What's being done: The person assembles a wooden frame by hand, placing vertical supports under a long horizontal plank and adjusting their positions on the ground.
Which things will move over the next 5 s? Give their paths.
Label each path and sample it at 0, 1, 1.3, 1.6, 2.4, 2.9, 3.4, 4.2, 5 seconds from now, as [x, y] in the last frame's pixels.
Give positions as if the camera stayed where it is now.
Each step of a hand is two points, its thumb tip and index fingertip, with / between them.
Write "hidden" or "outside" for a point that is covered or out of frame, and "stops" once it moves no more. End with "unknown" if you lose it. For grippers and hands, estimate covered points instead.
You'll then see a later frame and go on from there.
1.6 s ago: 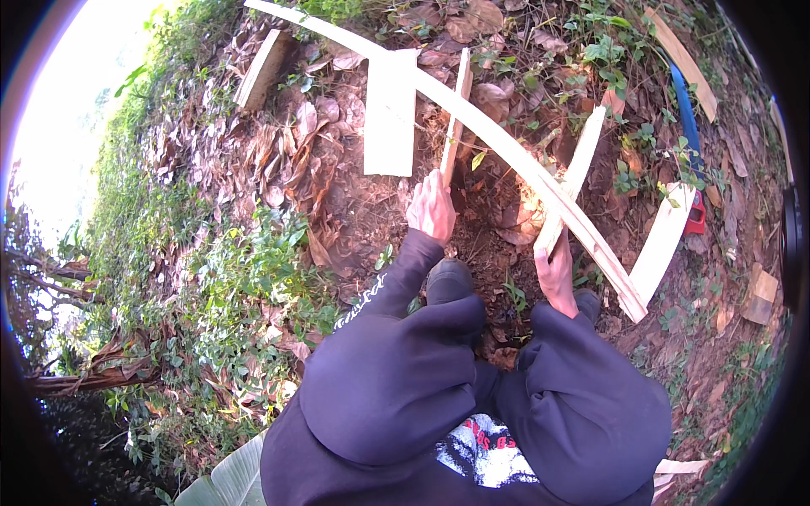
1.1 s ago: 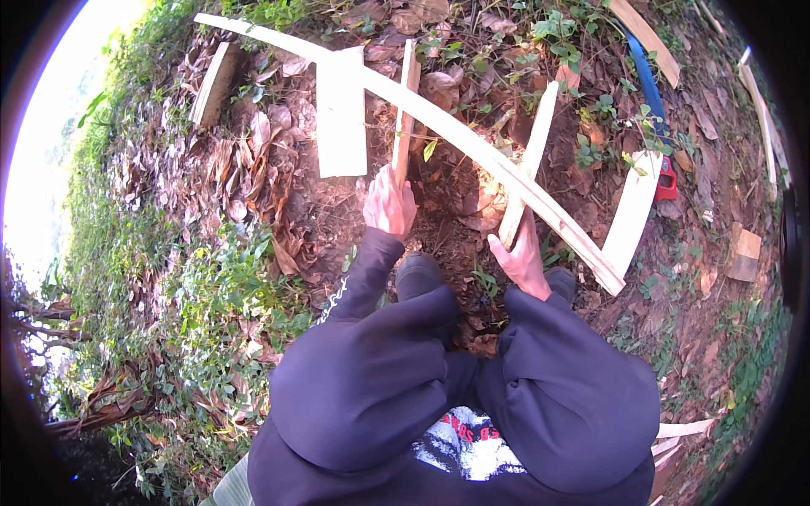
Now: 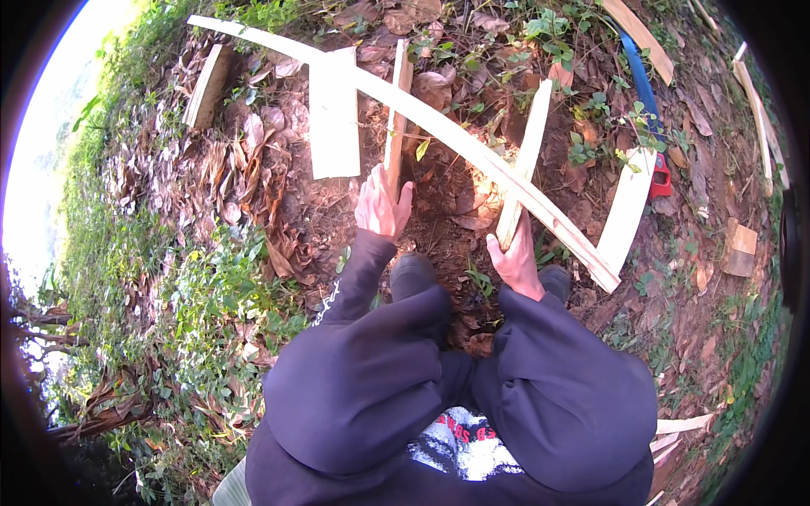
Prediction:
wide pale wooden board: [334, 114] [331, 104] [316, 100] [299, 116] stops
left hand: [409, 185]/[378, 163] [348, 160]/[326, 141] [320, 155]/[314, 139] [295, 159]/[292, 147] [298, 147]/[292, 145] [296, 144]/[291, 143] [297, 145]/[286, 141] [287, 155]/[257, 149] [334, 185]/[321, 194]

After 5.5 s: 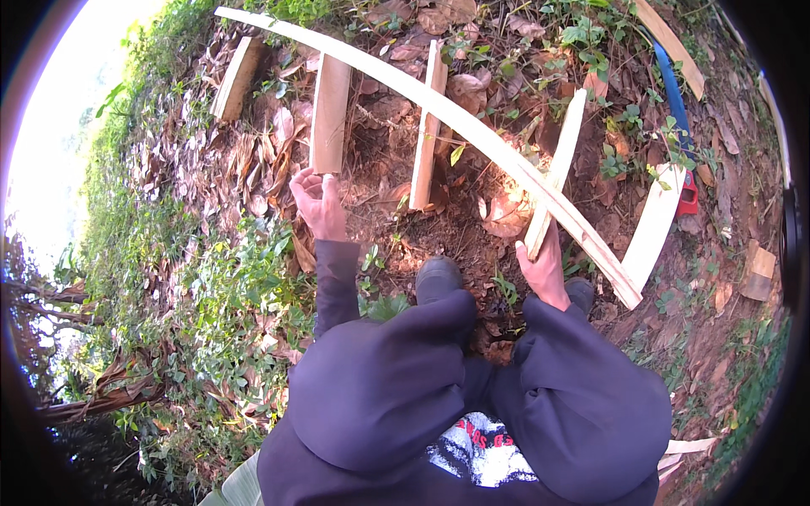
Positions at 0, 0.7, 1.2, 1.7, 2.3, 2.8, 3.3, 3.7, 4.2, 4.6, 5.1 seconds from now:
long narrow wooden plank: [456, 119] [456, 119] [456, 119] [456, 119] [456, 119] [440, 117] [439, 127] [455, 118] stops
left hand: [331, 174]/[315, 168] [343, 188]/[340, 188] [307, 167]/[300, 163] [323, 79]/[305, 35] [325, 63]/[323, 35] [322, 56]/[327, 35] [328, 64]/[320, 29] [319, 90]/[295, 61] [422, 196]/[390, 167] [443, 212]/[403, 169] [424, 204]/[411, 189]
right hand: [524, 244]/[549, 211] [526, 248]/[548, 215] [522, 254]/[542, 228] [520, 258]/[541, 230] [523, 255]/[542, 230] [524, 256]/[544, 230] [522, 253]/[540, 229] [522, 252]/[539, 228] [525, 245]/[544, 219] [526, 240]/[545, 210] [527, 240]/[546, 208]

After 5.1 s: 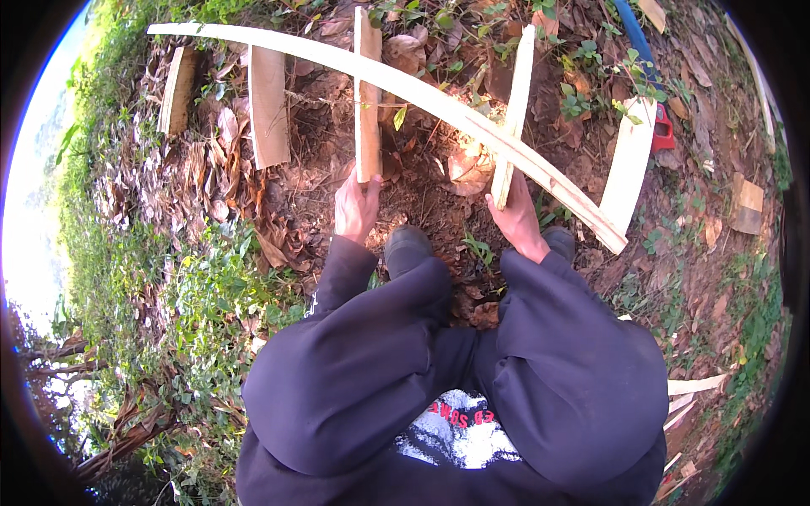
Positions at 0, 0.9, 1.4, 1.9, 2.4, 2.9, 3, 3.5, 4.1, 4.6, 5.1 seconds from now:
left hand: [377, 177]/[363, 164] [373, 177]/[371, 173] [378, 183]/[362, 181] [377, 208]/[359, 206] [411, 229]/[393, 231] [419, 219]/[406, 225] [419, 216]/[408, 221] stops

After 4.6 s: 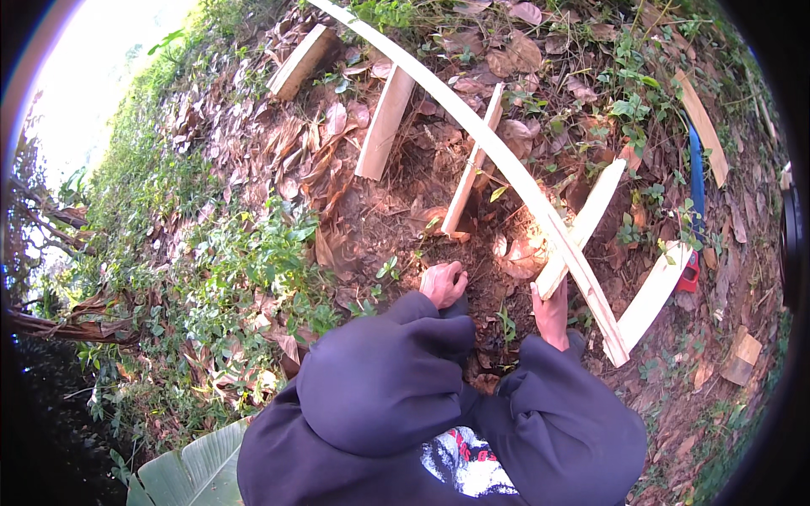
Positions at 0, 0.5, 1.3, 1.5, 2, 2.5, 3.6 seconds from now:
left hand: [466, 274]/[457, 275] [464, 273]/[457, 275] [459, 268]/[451, 271] [371, 199]/[376, 203] [500, 408]/[502, 393] [420, 324]/[417, 333] [489, 318]/[476, 323]

